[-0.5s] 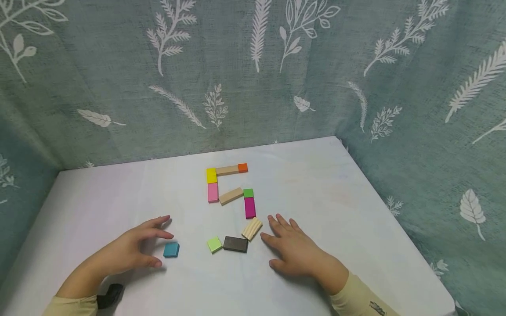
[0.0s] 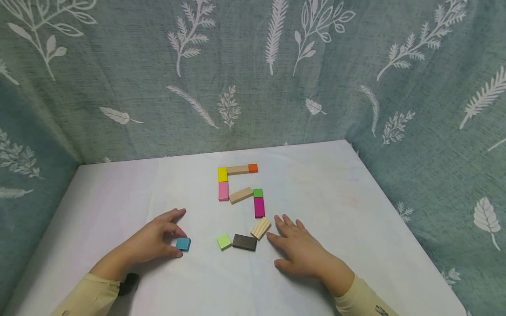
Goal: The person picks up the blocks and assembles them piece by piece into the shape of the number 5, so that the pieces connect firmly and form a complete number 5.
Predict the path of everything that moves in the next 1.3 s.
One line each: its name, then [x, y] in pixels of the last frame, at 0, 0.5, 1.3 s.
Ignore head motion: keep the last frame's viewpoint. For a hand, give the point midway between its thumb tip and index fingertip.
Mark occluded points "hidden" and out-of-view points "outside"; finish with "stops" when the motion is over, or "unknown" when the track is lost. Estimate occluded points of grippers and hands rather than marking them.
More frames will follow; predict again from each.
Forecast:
small blue square block: [183, 244] [200, 227] [216, 227]
left hand: [179, 247] [196, 228] [211, 228]

